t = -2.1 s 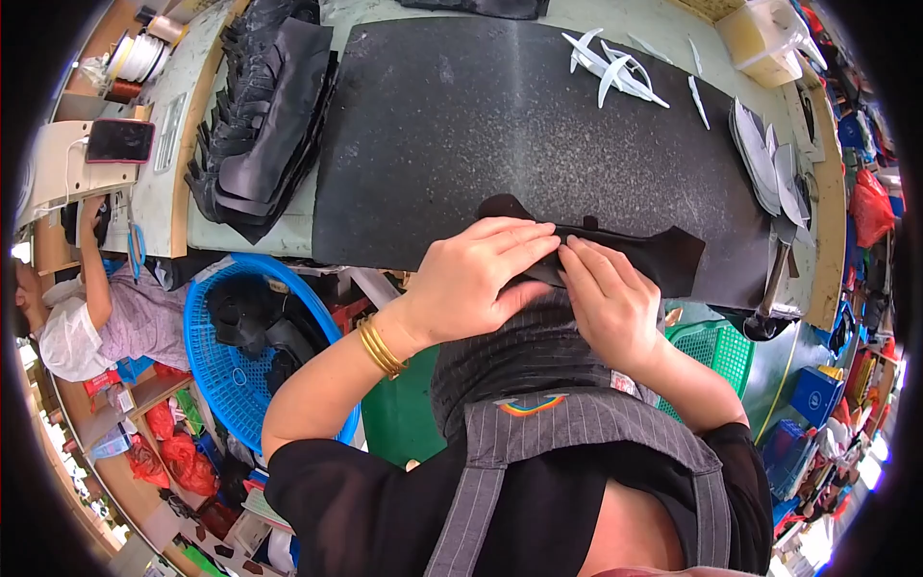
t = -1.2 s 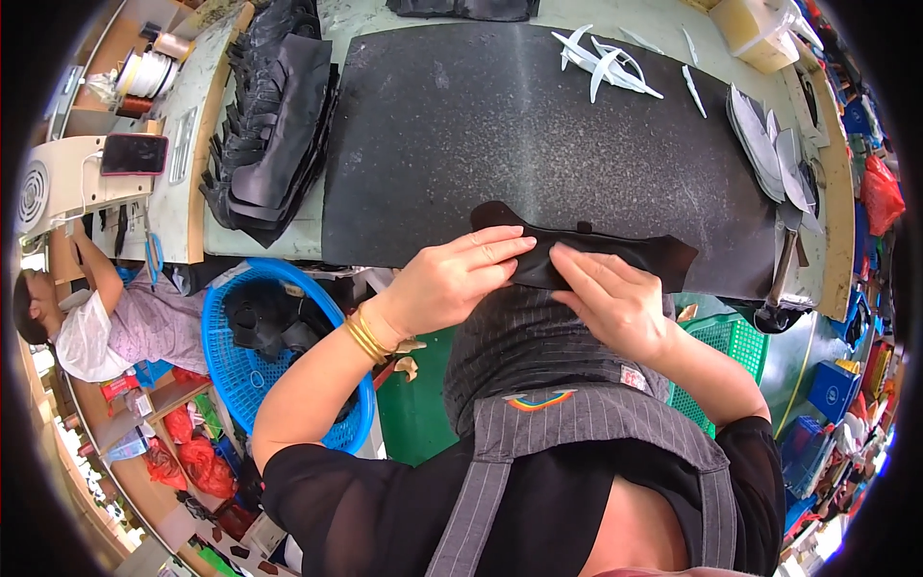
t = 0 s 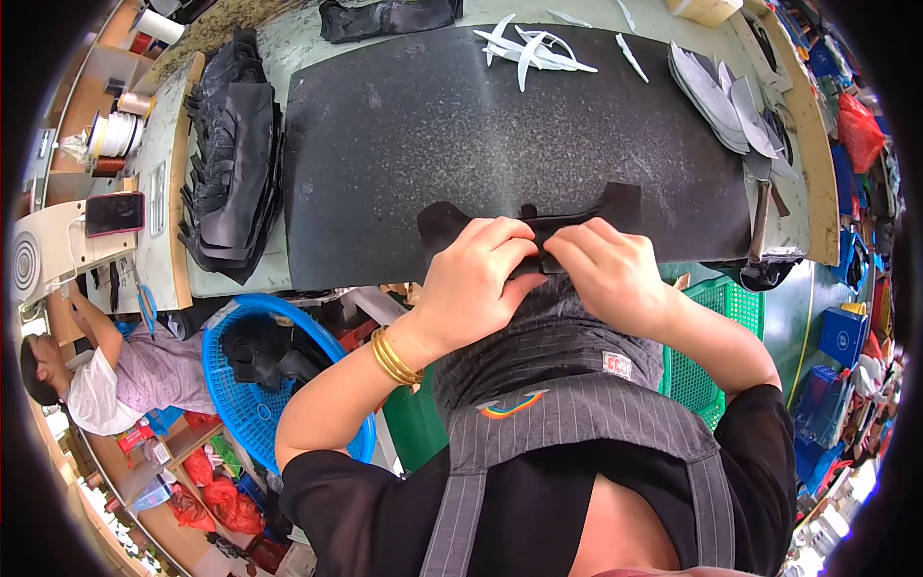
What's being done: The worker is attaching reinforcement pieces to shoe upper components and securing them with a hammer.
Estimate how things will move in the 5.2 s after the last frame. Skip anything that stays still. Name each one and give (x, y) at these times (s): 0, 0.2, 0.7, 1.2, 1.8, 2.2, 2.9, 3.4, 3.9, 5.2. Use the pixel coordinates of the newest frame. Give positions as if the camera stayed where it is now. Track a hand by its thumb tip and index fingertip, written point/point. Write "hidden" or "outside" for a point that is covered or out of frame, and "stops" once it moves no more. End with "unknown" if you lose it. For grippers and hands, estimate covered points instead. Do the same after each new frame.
black leather shoe upper: (537, 242) (536, 243) (532, 245) (530, 248) (532, 234) (542, 246) (543, 243) (542, 237) (541, 227) (212, 122)
left hand: (533, 283)/(531, 252) (531, 283)/(528, 257) (512, 280)/(523, 265) (520, 280)/(532, 264) (523, 273)/(533, 251) (536, 284)/(542, 270) (537, 290)/(548, 270) (517, 273)/(541, 251) (529, 265)/(532, 243) (261, 150)/(237, 154)
right hand: (576, 277)/(553, 247) (577, 260)/(564, 243) (572, 290)/(553, 265) (564, 296)/(561, 284) (567, 284)/(550, 253) (588, 301)/(574, 271) (595, 295)/(583, 259) (600, 277)/(584, 245) (588, 253)/(579, 231) (559, 123)/(535, 137)

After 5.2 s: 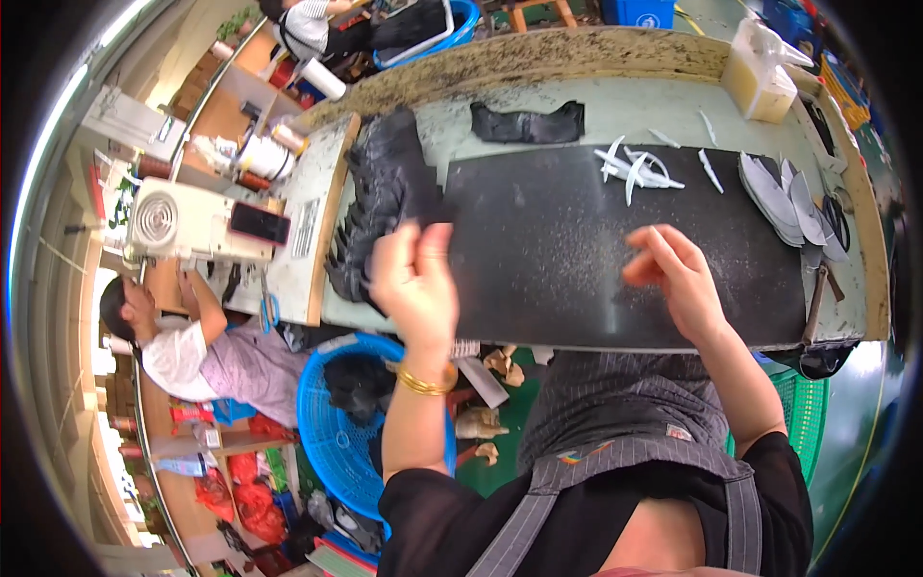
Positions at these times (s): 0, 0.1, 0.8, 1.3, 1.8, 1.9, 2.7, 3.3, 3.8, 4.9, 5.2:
black leather shoe upper: (528, 125) (528, 125) (547, 187) (532, 300) (645, 298) (658, 296) (645, 281) (645, 281) (645, 281) (654, 273) (657, 287)
black leather shoe upper: hidden hidden hidden (504, 197) (528, 187) stops
grey half-moon reinforcement piece: hidden hidden hidden hidden (804, 194) (802, 202) (820, 189) (712, 303) (643, 325) (666, 271) (665, 324)
grey half-moon reinforcement piece: hidden hidden hidden hidden hidden hidden (777, 260) (754, 219) stops
left hand: (440, 226)/(419, 223) (421, 233)/(403, 214) (524, 218)/(522, 161) (487, 292)/(488, 250) (643, 364)/(647, 304) (662, 372)/(660, 297) (812, 224)/(792, 193) (684, 325)/(689, 310) (608, 319)/(604, 302) (637, 315)/(652, 284) (628, 348)/(651, 324)
right hand: (647, 236)/(631, 246) (664, 251)/(649, 265) (681, 218)/(675, 212) (528, 207)/(537, 202) (805, 231)/(806, 215) (806, 246)/(804, 235) (844, 227)/(841, 211) (709, 303)/(709, 282) (656, 316)/(668, 312) (663, 321)/(663, 289) (678, 353)/(673, 336)

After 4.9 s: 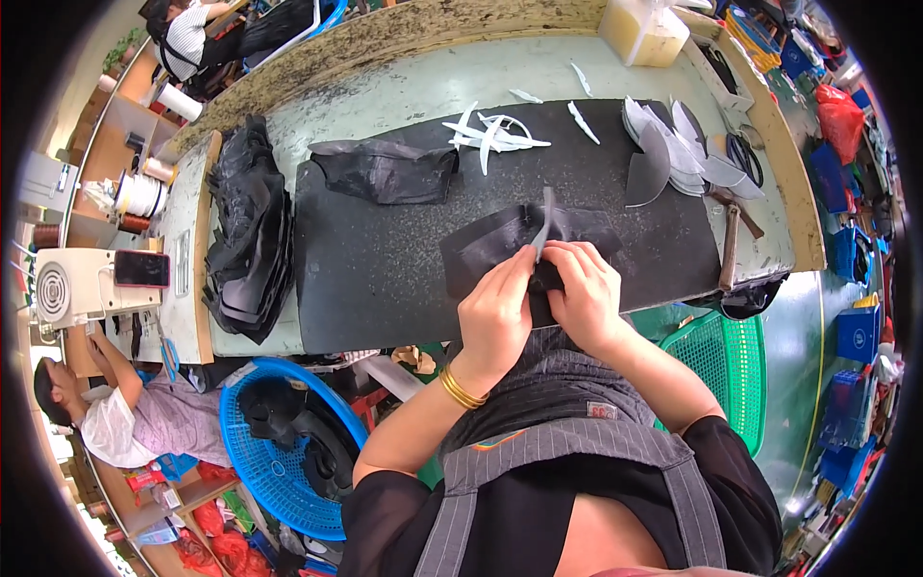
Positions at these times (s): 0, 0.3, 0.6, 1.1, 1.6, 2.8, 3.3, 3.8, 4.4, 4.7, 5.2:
black leather shoe upper: (528, 238) (536, 252) (541, 254) (549, 262) (554, 257) (522, 260) (522, 260) (522, 260) (528, 269) (531, 266) (538, 271)
grey half-moon reinforcement piece: (544, 234) (553, 291) (550, 294) (550, 299) (545, 291) (529, 295) (529, 295) (529, 295) (528, 312) (526, 314) (539, 310)
bunch of white foam strips: (492, 136) (492, 136) (492, 136) (492, 136) (492, 136) (543, 111) (546, 113) (477, 117) stops
white foam strip: hidden hidden hidden hidden hidden (564, 127) (569, 123) (607, 127) (539, 291) (522, 294) (536, 288)
left hand: (517, 287)/(529, 250) (515, 323)/(536, 293) (525, 330)/(546, 290) (526, 334)/(545, 302) (539, 330)/(559, 303) (545, 118)/(541, 96) (554, 115)/(537, 97) (474, 100)/(462, 72) (513, 348)/(519, 318) (511, 349)/(518, 318) (520, 349)/(522, 318)
right hand: (551, 287)/(543, 253) (575, 319)/(565, 302) (592, 320)/(577, 304) (602, 329)/(585, 299) (596, 333)/(587, 312) (564, 130)/(559, 121) (579, 126)/(563, 121) (612, 139)/(606, 132) (534, 294)/(529, 277) (516, 295)/(517, 287) (553, 292)/(554, 281)

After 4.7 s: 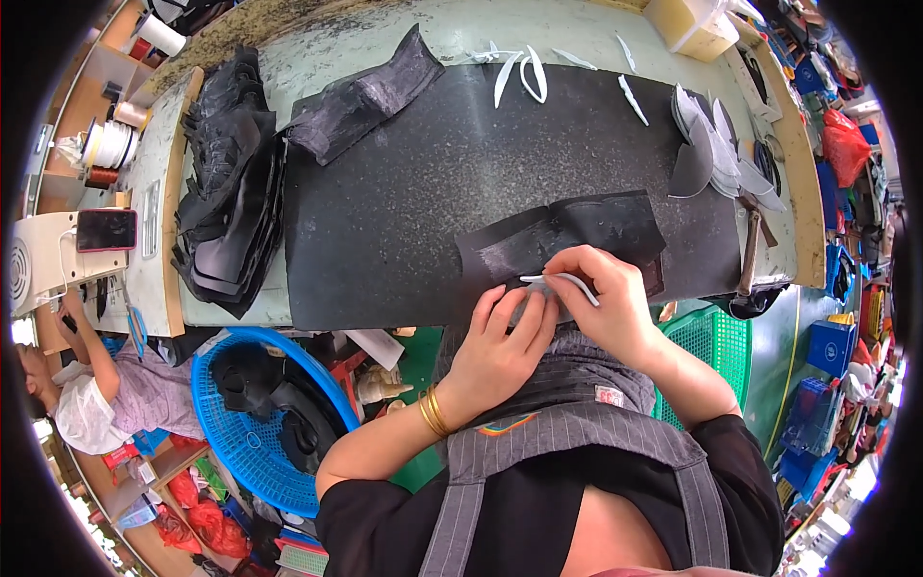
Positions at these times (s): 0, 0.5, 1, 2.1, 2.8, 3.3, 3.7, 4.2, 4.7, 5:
black leather shoe upper: (560, 245) (566, 251) (558, 251) (557, 275) (552, 285) (557, 280) (556, 285) (565, 285) stops
grey half-moon reinforcement piece: (555, 299) (568, 295) (580, 287) hidden hidden hidden hidden hidden hidden hidden
left hand: (535, 336)/(547, 302) (544, 336)/(551, 303) (579, 341)/(570, 269) (537, 267)/(545, 231) (526, 294)/(539, 267) (534, 301)/(552, 283) (535, 320)/(554, 299) (585, 325)/(570, 310) (591, 320)/(595, 300) (596, 320)/(590, 314)
right hand: (553, 280)/(554, 270) (592, 280)/(595, 268) (598, 268)/(607, 261) (583, 303)/(583, 283) (588, 312)/(574, 273) (594, 317)/(575, 286) (597, 329)/(572, 304) (641, 290)/(651, 263) (642, 254)/(645, 273) (628, 268)/(633, 268)

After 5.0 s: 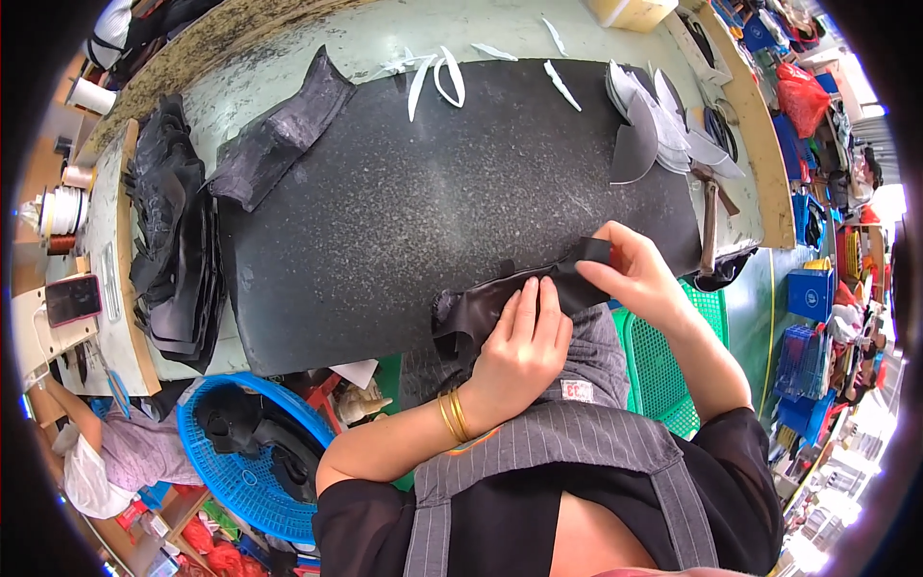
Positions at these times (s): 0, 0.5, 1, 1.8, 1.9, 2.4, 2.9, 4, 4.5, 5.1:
black leather shoe upper: (516, 291) (514, 298) (511, 293) (493, 296) (495, 295) (501, 286) (489, 290) (493, 286) (492, 293) (498, 295)
left hand: (547, 324)/(540, 318) (548, 324)/(540, 314) (541, 316)/(558, 270) (507, 356)/(519, 331) (499, 367)/(510, 345) (448, 326)/(437, 291) (487, 331)/(463, 294) (428, 278)/(415, 292) (429, 288)/(422, 282) (453, 342)/(448, 292)
right hand: (574, 266)/(579, 264) (556, 259)/(567, 257) (571, 260)/(588, 262) (531, 370)/(517, 303) (506, 390)/(487, 302) (473, 321)/(479, 301) (491, 302)/(500, 294) (458, 331)/(455, 296) (462, 342)/(456, 307) (470, 330)/(461, 295)

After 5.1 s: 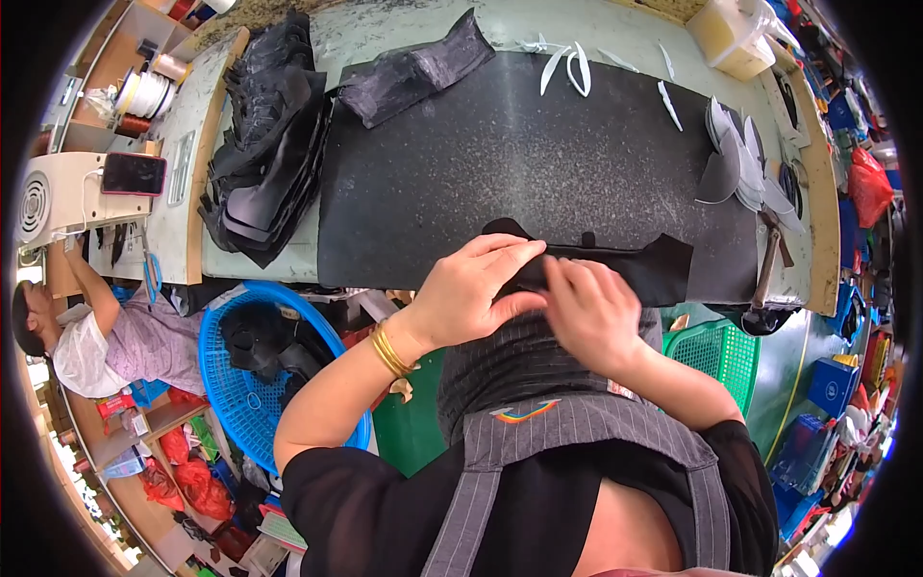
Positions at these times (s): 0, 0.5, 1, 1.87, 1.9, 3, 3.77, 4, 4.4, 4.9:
left hand: (532, 299)/(543, 250) (520, 315)/(529, 280) (534, 305)/(569, 276) (572, 303)/(577, 282) (569, 306)/(575, 284) (562, 313)/(575, 295) (571, 321)/(581, 304) (583, 320)/(609, 299) (585, 322)/(608, 301) (531, 304)/(552, 277)
right hand: (546, 296)/(549, 259) (577, 323)/(565, 293) (583, 326)/(570, 298) (604, 303)/(602, 288) (604, 305)/(601, 290) (602, 322)/(598, 303) (635, 321)/(636, 296) (633, 320)/(641, 288) (621, 321)/(622, 295) (591, 321)/(583, 281)

